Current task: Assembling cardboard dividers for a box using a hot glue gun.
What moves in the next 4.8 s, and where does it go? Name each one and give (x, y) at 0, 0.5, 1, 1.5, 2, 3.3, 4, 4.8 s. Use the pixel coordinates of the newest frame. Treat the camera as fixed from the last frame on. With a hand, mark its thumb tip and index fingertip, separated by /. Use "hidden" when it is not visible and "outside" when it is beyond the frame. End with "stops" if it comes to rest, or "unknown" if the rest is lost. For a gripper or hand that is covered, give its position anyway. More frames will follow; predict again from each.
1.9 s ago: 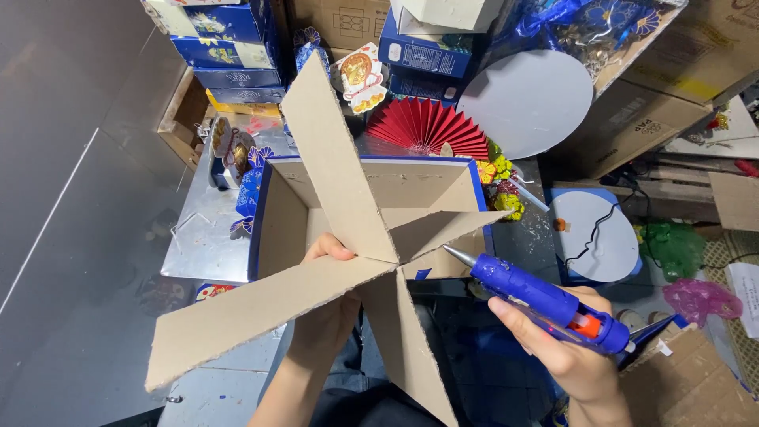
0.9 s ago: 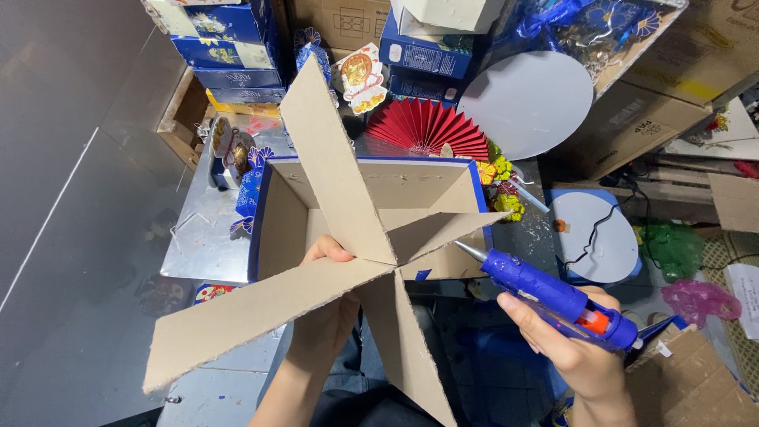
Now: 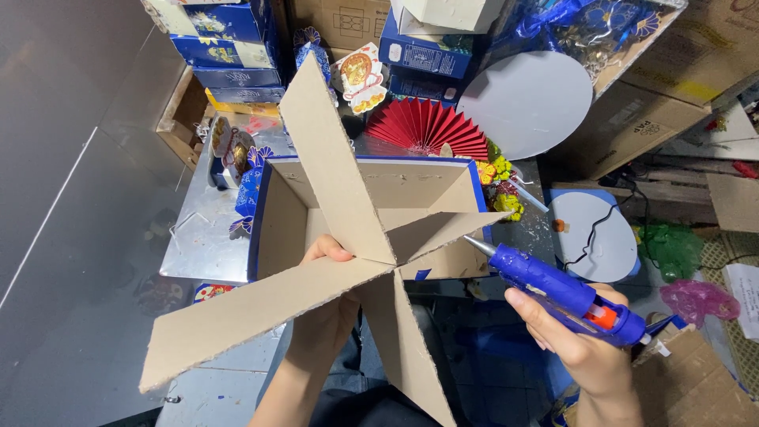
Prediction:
blue hot glue gun: (559, 294) (567, 292) (566, 291) (570, 290) (563, 289) (592, 282) (602, 275) (570, 296)
right hand: (521, 298)/(526, 313) (528, 297)/(534, 309) (528, 295)/(539, 314) (531, 297)/(544, 315) (525, 296)/(539, 313) (548, 288)/(559, 288) (563, 281)/(568, 269) (533, 299)/(543, 317)

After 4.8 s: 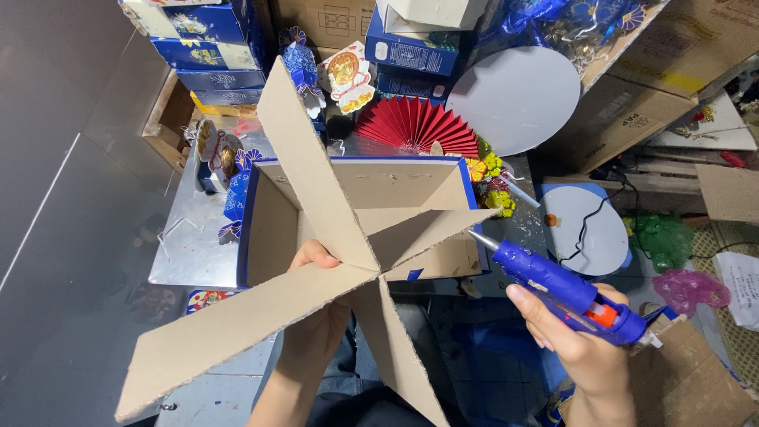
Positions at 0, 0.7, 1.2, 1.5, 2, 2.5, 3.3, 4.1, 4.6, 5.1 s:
cross-shaped cardboard divider: (361, 268) (361, 263) (365, 266) (382, 284) (379, 282) (376, 284) (370, 282) (368, 282) (363, 268) (359, 265)
blue hot glue gun: (557, 289) (502, 298) (581, 269) (565, 290) (539, 304) (550, 297) (554, 290) (556, 287) (551, 278) (540, 281)
left hand: (324, 280)/(330, 269) (337, 272)/(334, 270) (328, 282)/(332, 270) (336, 290)/(346, 276) (324, 300)/(344, 280) (312, 315)/(341, 285) (332, 308)/(335, 285) (332, 293)/(334, 282) (342, 282)/(336, 274) (347, 281)/(339, 276)
right hand: (522, 294)/(532, 312) (468, 288)/(475, 287) (539, 266)/(532, 255) (525, 292)/(525, 276) (501, 305)/(520, 337) (512, 299)/(513, 292) (517, 287)/(517, 279) (521, 284)/(520, 275) (516, 276)/(519, 275) (505, 275)/(507, 291)

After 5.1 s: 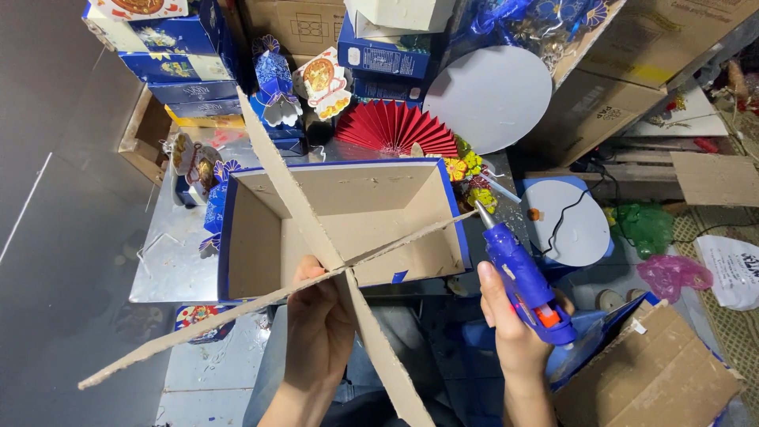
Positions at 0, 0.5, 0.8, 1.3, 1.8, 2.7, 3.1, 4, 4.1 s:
blue hot glue gun: (521, 275) (512, 279) (524, 273) (550, 256) (527, 294) (511, 296) (529, 278) (518, 274) (497, 284)
right hand: (487, 271)/(490, 287) (477, 275)/(479, 290) (491, 267)/(488, 278) (515, 254)/(510, 253) (489, 293)/(501, 323) (478, 295)/(491, 306) (497, 273)/(498, 281) (484, 272)/(485, 282) (466, 282)/(476, 293)

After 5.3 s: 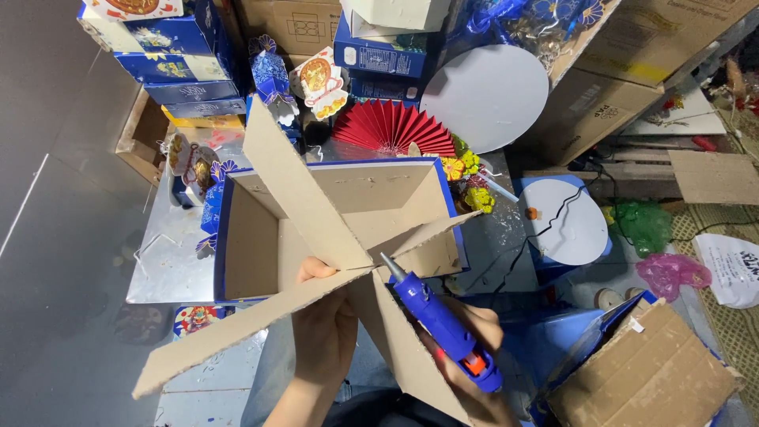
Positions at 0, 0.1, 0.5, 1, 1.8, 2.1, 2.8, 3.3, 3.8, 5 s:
cross-shaped cardboard divider: (357, 269) (354, 268) (345, 272) (357, 280) (359, 280) (359, 273) (356, 270) (350, 273) (354, 271) (381, 247)
blue hot glue gun: (440, 324) (447, 317) (534, 258) (490, 325) (499, 321) (471, 339) (472, 320) (489, 297) (506, 268) (494, 265)
left hand: (336, 283)/(330, 278) (335, 282)/(327, 279) (322, 285)/(315, 282) (314, 309)/(321, 290) (315, 313)/(322, 290) (331, 292)/(325, 284) (336, 286)/(328, 276) (327, 287)/(320, 283) (327, 285)/(325, 283) (360, 269)/(345, 252)
right hand: (416, 336)/(420, 321) (420, 332)/(418, 314) (503, 264)/(499, 260) (449, 329)/(455, 344) (458, 322)/(478, 351) (437, 334)/(438, 314) (438, 309)/(440, 307) (455, 296)/(469, 306) (476, 266)/(477, 277) (440, 269)/(449, 261)

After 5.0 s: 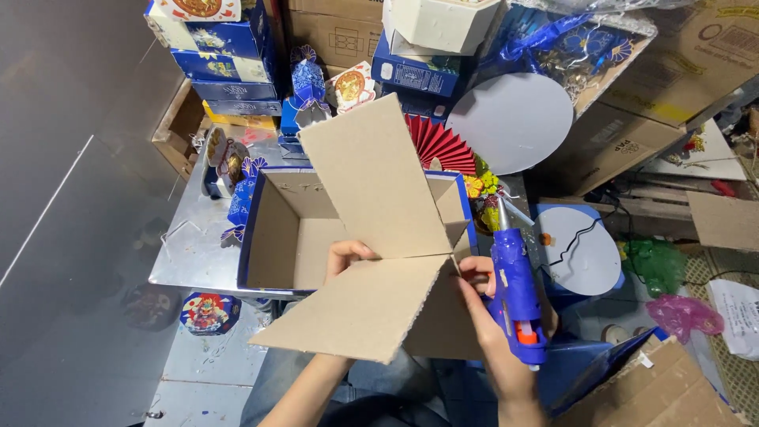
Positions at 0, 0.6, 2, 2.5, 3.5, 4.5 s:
cross-shaped cardboard divider: (407, 257) (422, 249) (386, 274) (389, 280) stops
blue hot glue gun: (517, 285) (538, 261) (539, 338) (524, 339) stops
left hand: (383, 277)/(371, 259) (362, 259)/(380, 237) (350, 282)/(354, 270) (343, 281)/(353, 274) (338, 282)/(351, 279) (335, 283)/(351, 277)
right hand: (463, 283)/(473, 276) (482, 272)/(492, 246) (496, 349)/(517, 373) (484, 344)/(506, 371) (488, 348)/(506, 374) (488, 345)/(515, 376)

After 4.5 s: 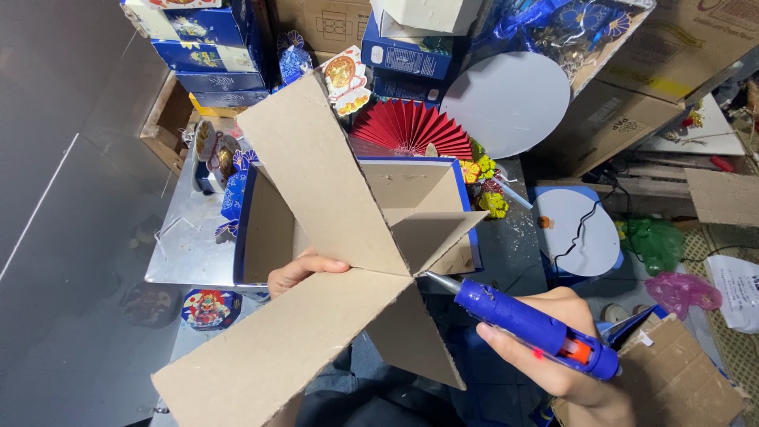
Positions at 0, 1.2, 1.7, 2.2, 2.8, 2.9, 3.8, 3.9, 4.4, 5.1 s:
blue hot glue gun: (527, 324) (532, 320) (536, 318) (532, 319) (537, 315) (536, 315) (538, 315) (539, 314) (543, 311) (545, 309)
left hand: (326, 275)/(342, 269) (328, 277)/(342, 270) (323, 282)/(341, 270) (327, 286)/(341, 271) (321, 278)/(341, 271) (324, 277)/(341, 273) (327, 293)/(343, 271) (332, 294)/(344, 273) (318, 292)/(343, 271) (316, 279)/(341, 272)
right hand: (484, 333)/(512, 362) (491, 328)/(521, 357) (495, 328)/(539, 359) (491, 327)/(521, 356) (496, 322)/(526, 352) (494, 322)/(534, 356) (498, 323)/(530, 350) (498, 321)/(532, 351) (503, 320)/(535, 350) (507, 319)/(543, 350)

